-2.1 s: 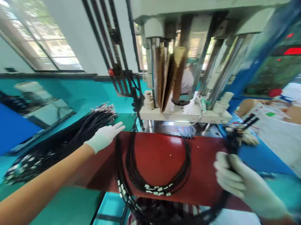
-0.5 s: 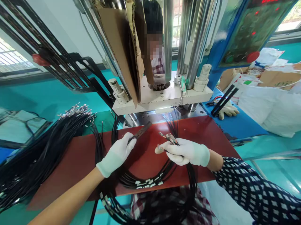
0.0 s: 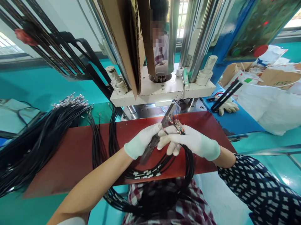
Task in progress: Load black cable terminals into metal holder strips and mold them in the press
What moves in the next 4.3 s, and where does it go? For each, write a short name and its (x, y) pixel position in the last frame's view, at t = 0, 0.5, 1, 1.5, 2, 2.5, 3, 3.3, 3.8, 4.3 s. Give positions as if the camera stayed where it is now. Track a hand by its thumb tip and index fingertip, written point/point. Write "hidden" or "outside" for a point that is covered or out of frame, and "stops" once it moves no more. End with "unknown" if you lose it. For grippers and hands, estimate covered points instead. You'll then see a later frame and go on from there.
bundle of black cables with metal terminals: (150, 206) (149, 205) (143, 204) (145, 203) (144, 200) (146, 200) (145, 198) (145, 200) stops
left hand: (163, 126)/(162, 136) (157, 122)/(158, 134) (154, 123)/(156, 137) (155, 126)/(156, 139) (159, 127)/(157, 138) (157, 126)/(158, 140) (157, 127)/(159, 139) (156, 127)/(159, 139) (159, 128)/(156, 137) (159, 129)/(158, 141)
right hand: (164, 136)/(164, 145) (165, 126)/(167, 138) (152, 150)/(154, 158) (154, 153)/(156, 162) (159, 142)/(161, 146) (166, 140)/(162, 148) (162, 141)/(166, 148) (156, 149)/(162, 154) (155, 146)/(159, 154) (175, 144)/(171, 145)

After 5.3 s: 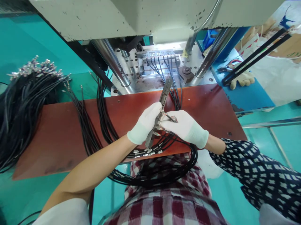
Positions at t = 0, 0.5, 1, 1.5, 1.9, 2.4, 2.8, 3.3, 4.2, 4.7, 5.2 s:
bundle of black cables with metal terminals: (150, 179) (151, 179) (151, 180) (151, 179) (149, 182) (151, 182) (150, 183) (181, 200) (153, 186) (151, 182) (151, 182)
left hand: (162, 104)/(161, 115) (165, 104)/(161, 116) (162, 102)/(162, 116) (165, 104)/(159, 116) (161, 102)/(162, 115) (166, 105)/(163, 118) (160, 99)/(160, 114) (170, 108)/(163, 121) (167, 107)/(163, 118) (164, 108)/(161, 119) (163, 110)/(161, 120)
right hand: (161, 123)/(170, 129) (161, 121)/(168, 129) (173, 109)/(169, 120) (164, 119)/(169, 124) (193, 104)/(178, 112) (176, 111)/(177, 119) (179, 108)/(178, 114) unknown

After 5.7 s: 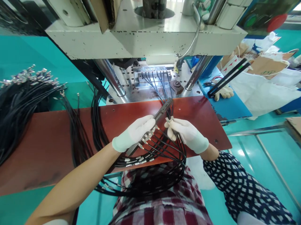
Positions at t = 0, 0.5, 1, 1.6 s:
right hand: (168, 122)/(165, 126) (162, 125)/(167, 130) (171, 127)/(163, 125) (166, 123)/(169, 129)

